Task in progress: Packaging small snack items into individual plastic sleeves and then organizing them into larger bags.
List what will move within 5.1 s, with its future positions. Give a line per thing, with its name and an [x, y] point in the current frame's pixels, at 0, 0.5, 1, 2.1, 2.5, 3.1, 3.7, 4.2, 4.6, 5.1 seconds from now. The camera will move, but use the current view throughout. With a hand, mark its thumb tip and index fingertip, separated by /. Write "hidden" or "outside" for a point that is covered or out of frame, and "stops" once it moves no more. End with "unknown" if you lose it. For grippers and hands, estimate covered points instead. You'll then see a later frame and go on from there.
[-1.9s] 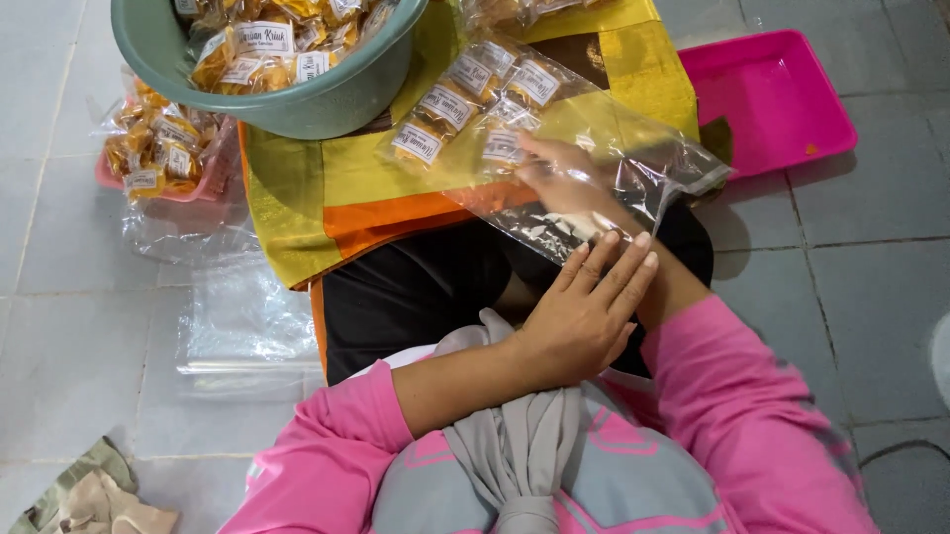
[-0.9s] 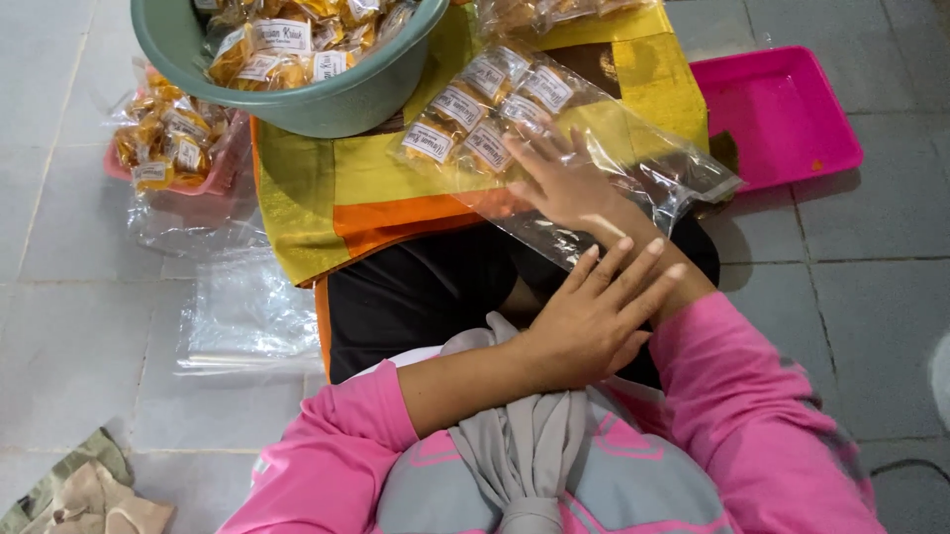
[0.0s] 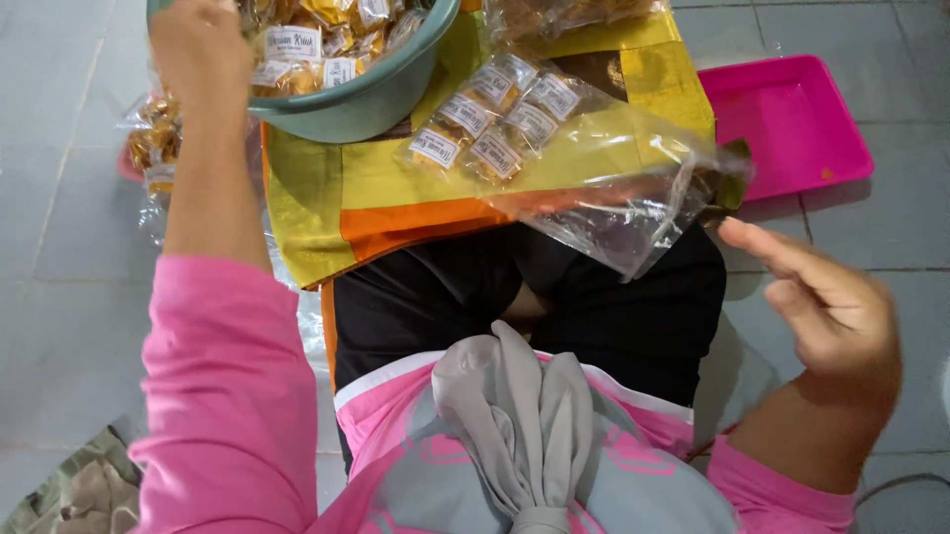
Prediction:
small labeled yellow snack packet: hidden [475, 175] [576, 277] [561, 285] [546, 340] [529, 348] [545, 320] [542, 317] [543, 310] [550, 277]
left hand: [223, 7]/[215, 19] [428, 149]/[411, 109] [568, 308]/[555, 221] [594, 351]/[559, 206] [548, 325]/[613, 259] [552, 326]/[600, 277] [551, 297]/[579, 268] [550, 283]/[565, 287] [545, 270]/[556, 270] [531, 239]/[537, 236]
right hand: [765, 293]/[747, 241] [592, 278]/[628, 167] [626, 208]/[615, 220] [571, 271]/[620, 280] [628, 277]/[651, 181] [607, 270]/[612, 252] [643, 266]/[659, 248] [620, 295]/[600, 283] [629, 275]/[607, 272] [592, 250]/[595, 246]

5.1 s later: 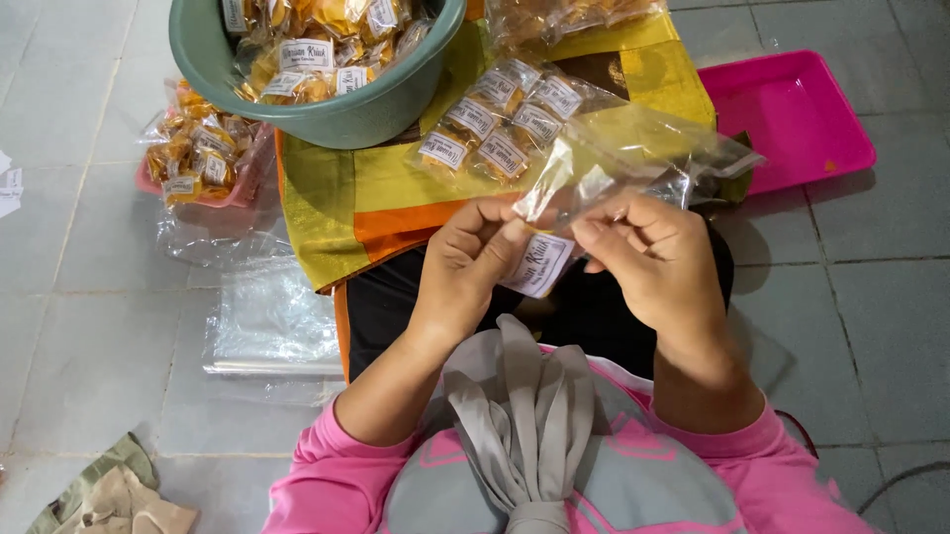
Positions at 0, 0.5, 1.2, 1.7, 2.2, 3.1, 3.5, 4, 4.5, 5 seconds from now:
large clear plastic bag: [582, 154] [582, 154] [582, 154] [582, 154] [582, 154] [582, 154] [576, 143] [560, 132] [566, 152] [565, 152]
small labeled yellow snack packet: [539, 261] [543, 258] [541, 207] [530, 225] [534, 264] [787, 177] [633, 163] [506, 155] [508, 196] [513, 178]
left hand: [518, 224]/[525, 221] [520, 223]/[518, 227] [521, 226]/[512, 231] [511, 214]/[481, 173] [520, 247]/[525, 195] [584, 265]/[548, 162] [578, 240]/[588, 205] [588, 235]/[583, 219] [587, 233]/[577, 205] [577, 208]/[573, 207]
right hand: [580, 233]/[584, 229] [586, 224]/[577, 229] [585, 228]/[578, 229] [561, 253]/[564, 258] [586, 271]/[555, 247] [811, 214]/[828, 185] [659, 178]/[666, 154] [530, 166]/[533, 155] [536, 199]/[538, 185] [580, 186]/[553, 178]

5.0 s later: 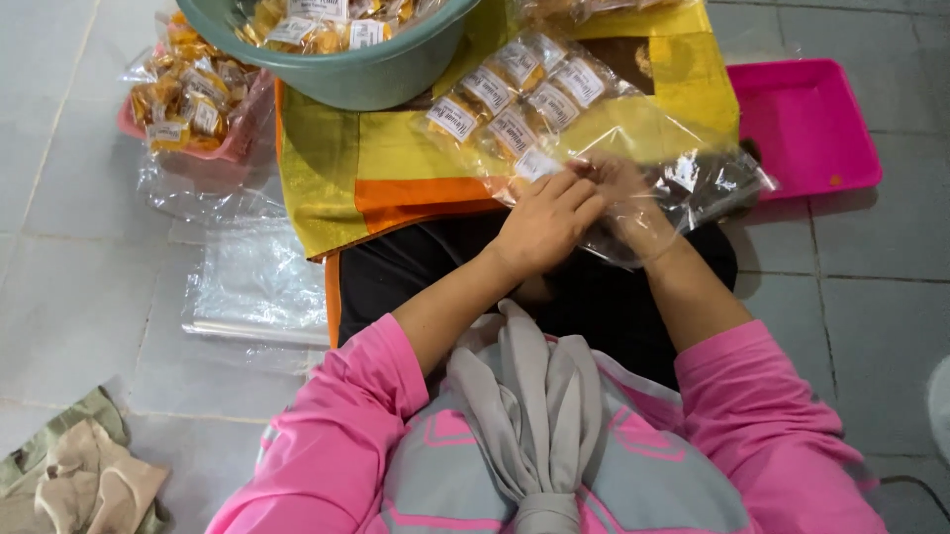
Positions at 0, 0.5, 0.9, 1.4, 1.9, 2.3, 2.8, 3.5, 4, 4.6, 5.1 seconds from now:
large clear plastic bag: [594, 145] [584, 150] [590, 166] [576, 159] [573, 136] [569, 138] [609, 142] stops
small labeled yellow snack packet: [536, 168] [491, 163] [495, 158] [500, 153] stops
small labeled yellow snack packet: hidden hidden hidden hidden hidden hidden hidden outside [531, 138] [543, 229] [554, 238]
left hand: [606, 208]/[600, 206] [600, 219]/[602, 208] [521, 191]/[510, 143] [527, 176]/[510, 130] [514, 171]/[506, 122] [512, 173]/[501, 122] [362, 24]/outside outside [491, 137]/[542, 134] [482, 198]/[531, 154] [542, 237]/[546, 194]
right hand: [601, 182]/[571, 170] [506, 160]/[517, 173] [521, 191]/[531, 167] [527, 172]/[527, 125] [527, 166]/[519, 116] [643, 223]/[652, 173] [797, 235]/[807, 205] [801, 231]/[822, 199] [573, 237]/[618, 107] [566, 245]/[575, 236] [643, 216]/[643, 208]

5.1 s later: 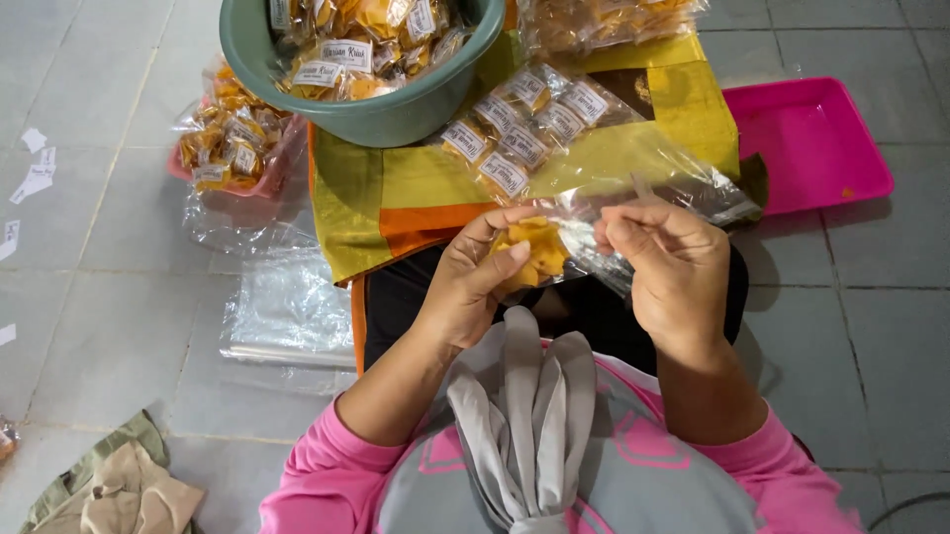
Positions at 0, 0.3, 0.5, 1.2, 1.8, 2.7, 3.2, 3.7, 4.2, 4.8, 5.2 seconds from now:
small labeled yellow snack packet: [534, 249] [544, 311] [544, 313] [527, 270] [533, 284] [520, 225] [523, 241] [530, 244] [518, 241] [524, 250] [522, 249]
left hand: [523, 248]/[527, 210] [549, 309]/[554, 265] [562, 305]/[561, 273] [533, 243]/[547, 246] [559, 275]/[559, 236] [494, 237]/[493, 182] [513, 240]/[513, 188] [524, 250]/[523, 202] [517, 244]/[517, 199] [524, 254]/[531, 227] [518, 249]/[521, 230]
right hand: [613, 226]/[614, 219] [579, 257]/[610, 275] [559, 265]/[595, 289] [614, 234]/[613, 218] [575, 250]/[579, 253] [595, 294]/[586, 241] [606, 274]/[579, 263] [608, 280]/[579, 246] [617, 285]/[588, 251] [623, 286]/[589, 247] [634, 279]/[597, 248]

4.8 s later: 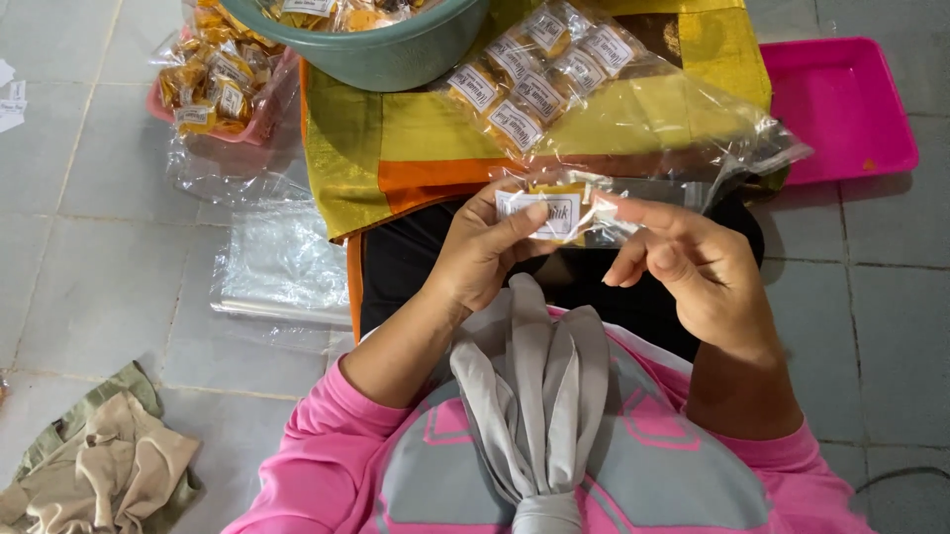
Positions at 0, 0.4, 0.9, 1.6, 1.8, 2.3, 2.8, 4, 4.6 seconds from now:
small labeled yellow snack packet: [540, 214] [538, 212] [541, 212] [531, 202] [537, 197] [569, 244] [564, 242] [561, 209] [565, 288]
left hand: [539, 217]/[547, 188] [532, 212]/[535, 190] [539, 214]/[544, 187] [525, 203]/[528, 182] [527, 206]/[523, 181] [563, 229]/[558, 198] [553, 203]/[556, 208] [549, 206]/[516, 164] [560, 263]/[574, 226]
right hand: [653, 258]/[614, 213] [665, 250]/[622, 214] [664, 254]/[621, 212] [680, 223]/[679, 196] [705, 213]/[708, 158] [617, 215]/[614, 220] [614, 216]/[613, 218] [595, 244]/[595, 255] [590, 296]/[571, 276]

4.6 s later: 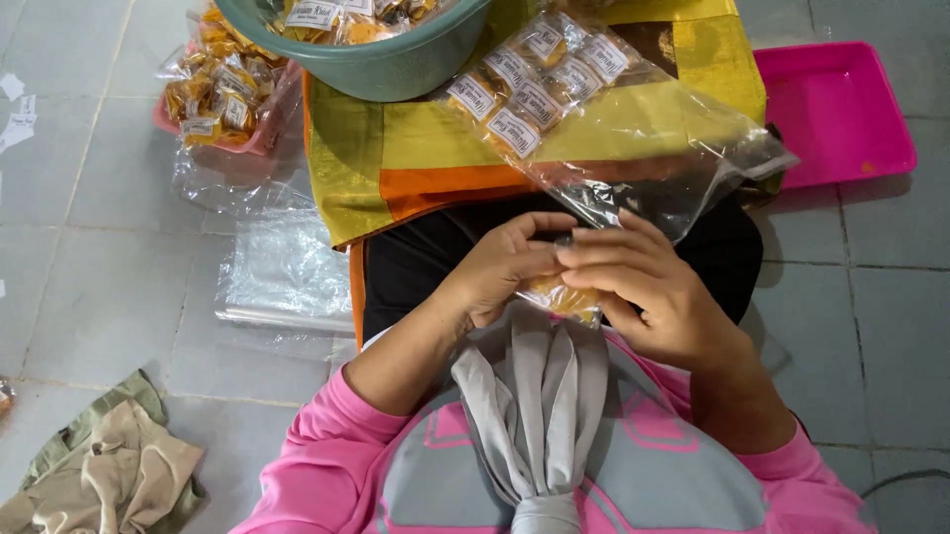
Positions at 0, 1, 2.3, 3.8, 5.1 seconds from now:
small labeled yellow snack packet: [564, 288] [701, 219] [633, 88] stops
left hand: [560, 263]/[574, 228] [566, 243]/[572, 191] [582, 285]/[606, 234] [317, 35]/[296, 7] [534, 272]/[575, 272]
right hand: [589, 296]/[569, 277] [714, 218]/[723, 204] [623, 103]/[626, 106] [765, 215]/[768, 200] [570, 243]/[574, 226]

